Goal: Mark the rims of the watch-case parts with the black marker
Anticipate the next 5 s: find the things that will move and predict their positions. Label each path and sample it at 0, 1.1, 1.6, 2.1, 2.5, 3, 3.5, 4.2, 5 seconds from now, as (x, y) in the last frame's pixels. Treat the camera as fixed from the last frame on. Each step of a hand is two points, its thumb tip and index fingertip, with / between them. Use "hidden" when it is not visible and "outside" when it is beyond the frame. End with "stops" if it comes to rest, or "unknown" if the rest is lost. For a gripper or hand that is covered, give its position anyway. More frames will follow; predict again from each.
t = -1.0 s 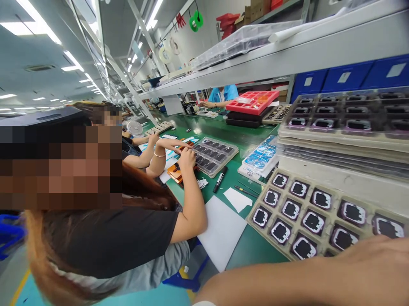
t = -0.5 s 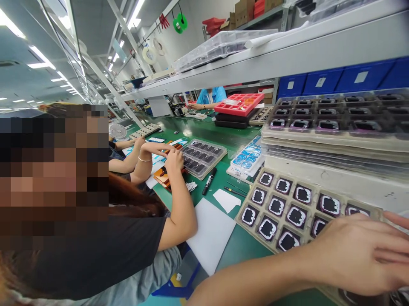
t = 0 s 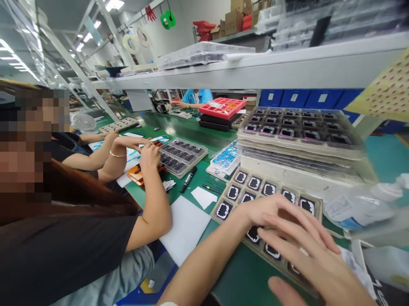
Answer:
black marker: hidden hidden (309, 260) (309, 260) (309, 260) (309, 260) (308, 246) (336, 264) outside
small white wipe: hidden (345, 241) (328, 234) (312, 228) outside (398, 289) hidden hidden hidden
left hand: (311, 256)/(315, 252) (335, 243)/(350, 234) unknown
right hand: (281, 268)/(267, 236) (325, 234)/(330, 205) unknown

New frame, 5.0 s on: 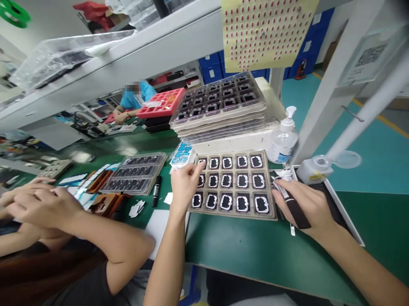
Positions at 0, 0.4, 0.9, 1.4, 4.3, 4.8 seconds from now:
black marker: (293, 207) (289, 206) (291, 205) (293, 208) hidden (307, 211)
purple watch-case part: (201, 181) (201, 181) (201, 181) (197, 176) hidden (262, 196)
left hand: (202, 163)/(199, 176) (201, 183)/(198, 173) (200, 183)/(201, 174) (202, 179)/(201, 168) unknown

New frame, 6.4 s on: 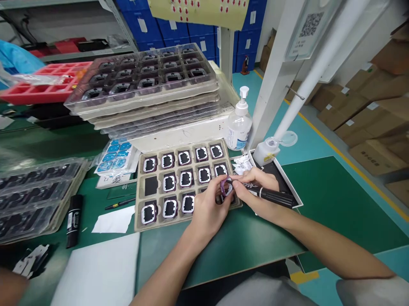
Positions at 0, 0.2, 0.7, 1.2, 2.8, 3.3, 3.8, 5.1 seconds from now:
black marker: (266, 193) (265, 193) (269, 195) (270, 202) hidden hidden hidden (232, 168)
purple watch-case part: (226, 187) (226, 188) (227, 186) (227, 187) (213, 173) (202, 170) (191, 166) (203, 170)
left hand: (230, 192)/(227, 177) (229, 192)/(227, 177) (236, 193)/(227, 178) (239, 196)/(227, 178) (223, 174)/(217, 150) unknown

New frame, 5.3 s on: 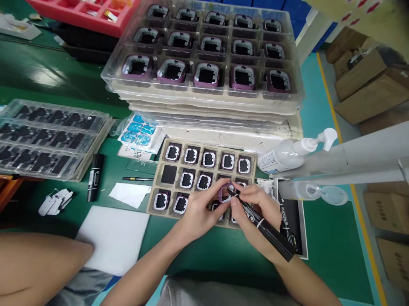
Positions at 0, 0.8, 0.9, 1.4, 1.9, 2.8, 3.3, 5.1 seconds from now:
black marker: (266, 228) (264, 227) (265, 227) (264, 229) (272, 234) (276, 240) (264, 245) hidden
purple watch-case part: (226, 193) (227, 194) (227, 193) (227, 193) (225, 194) (197, 180) (167, 174) hidden
left hand: (227, 201)/(230, 180) (227, 200)/(232, 180) (226, 200)/(233, 180) (227, 200)/(231, 180) (233, 204)/(230, 181) (205, 192)/(198, 165) (169, 180)/(165, 158) (196, 191)/(195, 169)
right hand: (234, 201)/(239, 204) (234, 200)/(239, 203) (233, 200)/(239, 203) (233, 200)/(238, 205) (236, 206)/(244, 210) (241, 208)/(250, 210) (234, 210)/(242, 214) unknown

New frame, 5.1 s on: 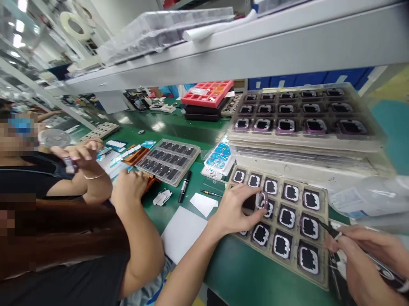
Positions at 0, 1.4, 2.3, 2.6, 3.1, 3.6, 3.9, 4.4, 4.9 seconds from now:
black marker: hidden (352, 281) (324, 271) (315, 262) (314, 265) (317, 273) (320, 276) (327, 276) (380, 253)
purple watch-case part: (262, 201) (274, 203) (251, 204) (249, 204) stops
left hand: (265, 211)/(264, 191) (287, 215)/(279, 194) (258, 212)/(260, 198) (255, 212)/(256, 196) (257, 207)/(255, 198) (268, 213)/(265, 200) (269, 213)/(266, 200) (268, 213)/(264, 201) (284, 224)/(282, 208)

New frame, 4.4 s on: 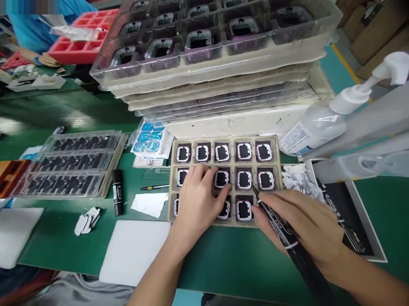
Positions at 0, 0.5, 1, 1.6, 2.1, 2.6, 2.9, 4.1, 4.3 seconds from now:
black marker: (288, 240) (340, 194) (328, 198) (314, 182) (252, 226) (249, 208) (255, 208) (233, 197) (234, 197)
metal tweezers: hidden (311, 244) (311, 244) (311, 244) (318, 235) (325, 225) (329, 219) (265, 196) (267, 196)
left hand: (226, 182)/(220, 170) (243, 189)/(239, 172) (250, 189)/(247, 173) (249, 190)/(250, 170) (252, 211)/(253, 193) (255, 211)/(260, 196) (261, 216)/(264, 195) (238, 200)/(250, 183) (239, 202)/(251, 184)
right hand: (262, 207)/(261, 202) (298, 182)/(292, 181) (281, 187)/(279, 187) (304, 174)/(293, 177) (268, 227)/(264, 208) (315, 222)/(313, 231) (325, 231)/(323, 220) (278, 208)/(262, 191) (280, 208)/(263, 193)

